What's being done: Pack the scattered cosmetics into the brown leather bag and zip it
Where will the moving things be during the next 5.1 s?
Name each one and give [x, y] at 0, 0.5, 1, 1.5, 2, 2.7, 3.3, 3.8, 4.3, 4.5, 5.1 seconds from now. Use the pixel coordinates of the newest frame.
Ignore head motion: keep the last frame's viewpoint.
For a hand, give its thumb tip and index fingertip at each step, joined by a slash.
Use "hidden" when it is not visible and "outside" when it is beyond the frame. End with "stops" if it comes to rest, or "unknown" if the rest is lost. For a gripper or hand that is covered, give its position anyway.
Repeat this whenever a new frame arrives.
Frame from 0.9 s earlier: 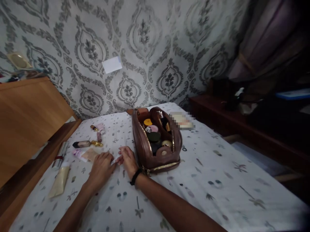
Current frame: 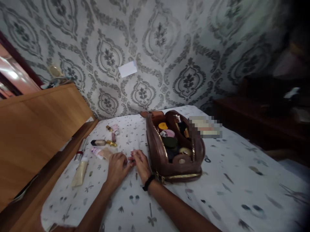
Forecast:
left hand: [131, 161]/[127, 165] [128, 161]/[127, 165] [128, 162]/[128, 168] [126, 161]/[127, 167] [124, 159]/[125, 164] [121, 154]/[121, 157] [101, 142]/[102, 143] [86, 146]/[89, 143] [94, 147]/[96, 143] [100, 143]/[99, 140] [96, 144]/[97, 144]
right hand: [131, 150]/[131, 154] [130, 151]/[130, 155] [131, 151]/[131, 156] [130, 152]/[130, 155] [130, 151]/[130, 155] [131, 151]/[130, 156] [131, 150]/[129, 156] [129, 151]/[128, 156] [129, 152]/[128, 156] [129, 152]/[128, 156] [126, 156]/[127, 154]

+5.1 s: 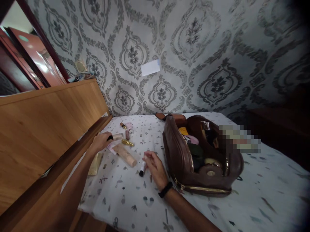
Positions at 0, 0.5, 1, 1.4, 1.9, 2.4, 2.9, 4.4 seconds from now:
glass foundation bottle: [117, 137] [139, 162] [140, 161] [139, 161] [138, 162] [139, 163] [139, 165] hidden
black foundation bottle cap: [110, 138] [129, 154] [113, 145] [120, 147] [126, 152] [132, 157] [132, 159] hidden
left hand: [112, 139]/[113, 139] [134, 155]/[136, 155] [112, 138]/[115, 142] [120, 140]/[122, 145] [125, 143]/[128, 148] [131, 150]/[133, 153] [132, 153]/[133, 156] unknown
right hand: [143, 156]/[143, 154] [137, 168]/[137, 161] [138, 165]/[139, 161] [137, 165]/[138, 160] [136, 166]/[137, 161] [136, 167]/[136, 157] [135, 169]/[135, 159] [160, 152]/[143, 155]

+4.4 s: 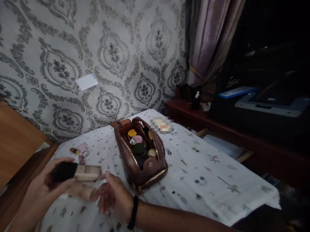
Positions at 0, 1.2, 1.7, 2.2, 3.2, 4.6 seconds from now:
right hand: [108, 169]/[95, 180] [99, 226]/[102, 230] [98, 229]/[101, 230] outside outside outside

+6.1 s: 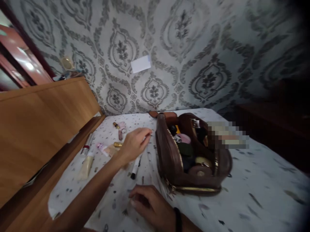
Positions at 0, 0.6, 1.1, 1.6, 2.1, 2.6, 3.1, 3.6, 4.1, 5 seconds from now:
large peach cosmetic tube: [111, 150] [111, 150] [111, 150] [111, 150] [110, 151] [121, 158] [112, 147] [167, 125] [188, 133] [190, 139]
left hand: [149, 135]/[152, 136] [122, 157]/[125, 157] [106, 154]/[111, 150] [114, 164]/[124, 156] [111, 154]/[108, 147] [114, 157]/[103, 138] [99, 143]/[95, 133] [167, 119]/[158, 105] [190, 132]/[189, 123] [192, 139]/[193, 130]
right hand: [130, 202]/[128, 202] [136, 175]/[136, 181] [136, 174]/[137, 179] [137, 173]/[136, 178] [138, 174]/[136, 173] [142, 172]/[140, 181] [152, 163]/[142, 177] [151, 164]/[140, 178] [151, 162]/[140, 178] [150, 164]/[139, 178]

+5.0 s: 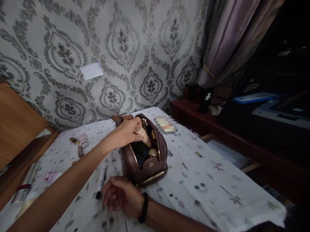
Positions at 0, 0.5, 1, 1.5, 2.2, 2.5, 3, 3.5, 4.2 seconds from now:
pale pink cosmetic tube: [82, 139] [82, 139] [82, 139] [82, 139] [82, 139] hidden hidden hidden [85, 173]
left hand: [141, 137]/[140, 129] [135, 126]/[136, 122] [130, 136]/[139, 127] [131, 136]/[139, 128] [100, 133]/[103, 129] [88, 142]/[84, 139] [82, 143]/[82, 139] unknown
right hand: [111, 173]/[102, 193] [113, 172]/[102, 193] [111, 175]/[104, 191] [110, 176]/[104, 191] [107, 178]/[104, 190] [108, 177]/[104, 189] [109, 177]/[104, 191] [109, 180]/[104, 192] [85, 184]/[91, 183]

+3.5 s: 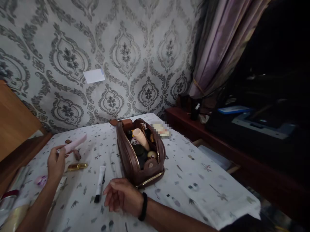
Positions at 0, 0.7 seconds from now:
right hand: [111, 181]/[105, 194] [87, 186]/[91, 186]

